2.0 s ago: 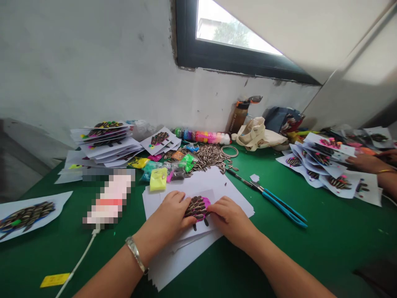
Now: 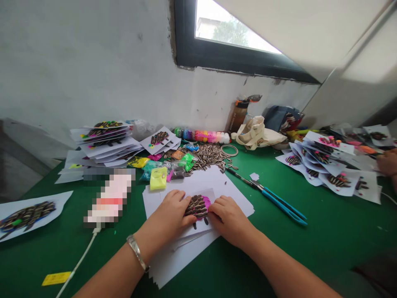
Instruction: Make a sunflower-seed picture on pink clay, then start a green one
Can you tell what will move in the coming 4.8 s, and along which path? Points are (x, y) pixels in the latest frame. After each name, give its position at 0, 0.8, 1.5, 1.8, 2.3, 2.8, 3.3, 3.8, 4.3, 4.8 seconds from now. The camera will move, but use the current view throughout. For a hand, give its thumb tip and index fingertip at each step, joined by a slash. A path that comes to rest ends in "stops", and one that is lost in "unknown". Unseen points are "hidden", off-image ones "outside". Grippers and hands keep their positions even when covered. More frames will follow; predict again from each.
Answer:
striped sunflower seed: hidden hidden (211, 178) (208, 194) (204, 196) stops
right hand: (210, 212)/(210, 217) (213, 177)/(208, 180) (215, 178)/(211, 180) (214, 194)/(206, 195) (210, 196)/(205, 200) stops

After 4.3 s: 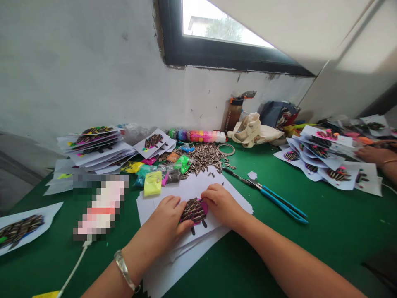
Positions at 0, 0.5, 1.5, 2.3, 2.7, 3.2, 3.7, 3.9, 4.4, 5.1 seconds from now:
striped sunflower seed: hidden hidden hidden hidden hidden (201, 180) (202, 201) (201, 201) (201, 202) (203, 204)
right hand: (206, 198)/(201, 203) (204, 200)/(201, 201) (202, 174)/(198, 176) (199, 179)/(197, 180) (195, 179)/(194, 180) (205, 182)/(198, 181) (208, 202)/(203, 205) (208, 202)/(204, 207) (206, 204)/(204, 208) (208, 203)/(208, 209)

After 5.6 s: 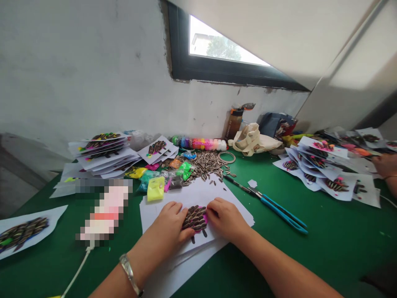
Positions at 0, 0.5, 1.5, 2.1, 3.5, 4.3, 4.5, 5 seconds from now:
right hand: (211, 209)/(209, 215) (204, 176)/(200, 178) (210, 209)/(205, 211) (208, 212)/(206, 218) (212, 179)/(208, 181) (215, 209)/(212, 208) (214, 215)/(208, 213) (213, 216)/(209, 219)

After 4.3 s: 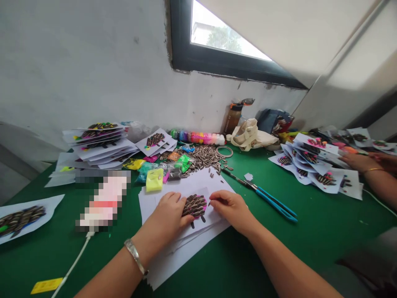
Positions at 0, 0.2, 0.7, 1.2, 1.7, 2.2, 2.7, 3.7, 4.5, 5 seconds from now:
left hand: (193, 216)/(189, 204) (192, 216)/(188, 204) (193, 217)/(189, 203) (192, 216)/(189, 203) (193, 216)/(189, 204) (193, 216)/(189, 204) (184, 200)/(187, 195) (173, 194)/(178, 192) (172, 194)/(177, 196) (174, 198)/(179, 202)
right hand: (212, 199)/(209, 198) (211, 204)/(205, 203) (211, 206)/(206, 209) (211, 205)/(207, 208) (209, 207)/(208, 211) (211, 199)/(205, 201) (215, 189)/(211, 190) (217, 188)/(213, 190) (191, 165)/(190, 172) (157, 164)/(152, 163)

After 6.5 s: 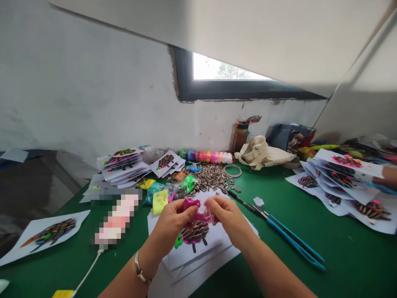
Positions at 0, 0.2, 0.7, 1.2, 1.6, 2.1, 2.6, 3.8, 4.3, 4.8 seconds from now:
pink clay in clear plastic bag: (195, 208) (187, 206) (189, 212) (187, 213) (187, 213) (185, 213) (188, 213) (188, 215) (188, 214) (185, 212)
left hand: (201, 207)/(199, 209) (193, 206)/(193, 207) (195, 210)/(193, 214) (194, 212)/(192, 215) (195, 212)/(193, 214) (194, 215)/(191, 212) (195, 213)/(193, 211) (193, 210)/(192, 218) (195, 209)/(192, 218) (192, 207)/(190, 214)
right hand: (206, 199)/(207, 212) (205, 202)/(205, 210) (200, 214)/(206, 221) (203, 210)/(208, 224) (200, 216)/(202, 223) (199, 218)/(204, 228) (200, 219)/(204, 225) (191, 227)/(190, 223) (193, 225)/(197, 227) (197, 221)/(196, 222)

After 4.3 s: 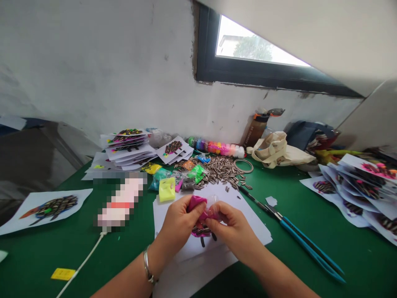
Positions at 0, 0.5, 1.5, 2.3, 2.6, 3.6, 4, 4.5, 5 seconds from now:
pink clay in clear plastic bag: (201, 207) (198, 204) (198, 205) (181, 188) (178, 190) (165, 199) stops
small piece of pink clay: hidden hidden hidden (223, 200) (223, 200) (210, 207) (207, 206) (208, 209) (210, 210)
left hand: (209, 203)/(203, 211) (205, 200)/(201, 206) (204, 198)/(200, 205) (183, 180)/(183, 188) unknown
right hand: (205, 219)/(208, 221) (210, 215)/(208, 216) (210, 221)/(213, 222) (227, 193)/(225, 201) (223, 201)/(225, 199) (211, 207)/(204, 211) (213, 217)/(202, 212) (208, 221)/(204, 213) (212, 215)/(207, 215)

